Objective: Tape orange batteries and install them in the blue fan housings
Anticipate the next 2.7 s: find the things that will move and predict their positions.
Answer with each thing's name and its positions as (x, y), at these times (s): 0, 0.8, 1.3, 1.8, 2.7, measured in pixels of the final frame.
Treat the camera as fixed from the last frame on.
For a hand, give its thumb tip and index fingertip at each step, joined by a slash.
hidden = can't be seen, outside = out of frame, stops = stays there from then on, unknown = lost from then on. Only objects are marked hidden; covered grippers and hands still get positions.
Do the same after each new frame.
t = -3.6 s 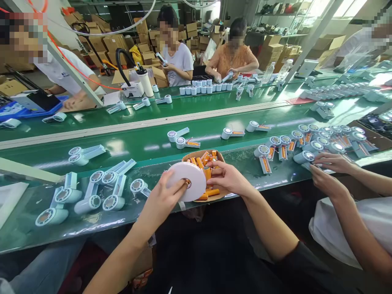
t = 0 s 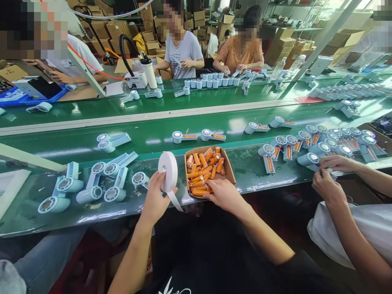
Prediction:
white tape roll: (168, 171) (192, 184) (195, 182) (205, 181) (203, 173)
orange battery: hidden (219, 169) (219, 177) (233, 163) (258, 178)
left hand: (173, 187)/(166, 173) (179, 196)/(195, 186) (183, 189)/(197, 186) (201, 194)/(211, 184) unknown
right hand: (203, 195)/(205, 187) (226, 174)/(218, 174) (216, 180)/(217, 183) (229, 165)/(223, 163) (256, 177)/(258, 162)

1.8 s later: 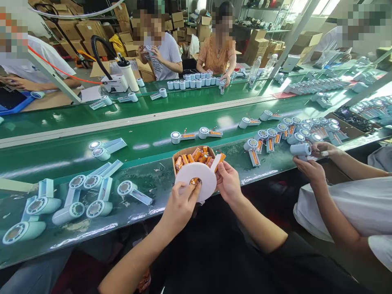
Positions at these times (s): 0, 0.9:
white tape roll: (195, 182) (193, 175)
orange battery: (220, 162) (244, 173)
right hand: (216, 164)/(210, 162) (242, 172)/(244, 158)

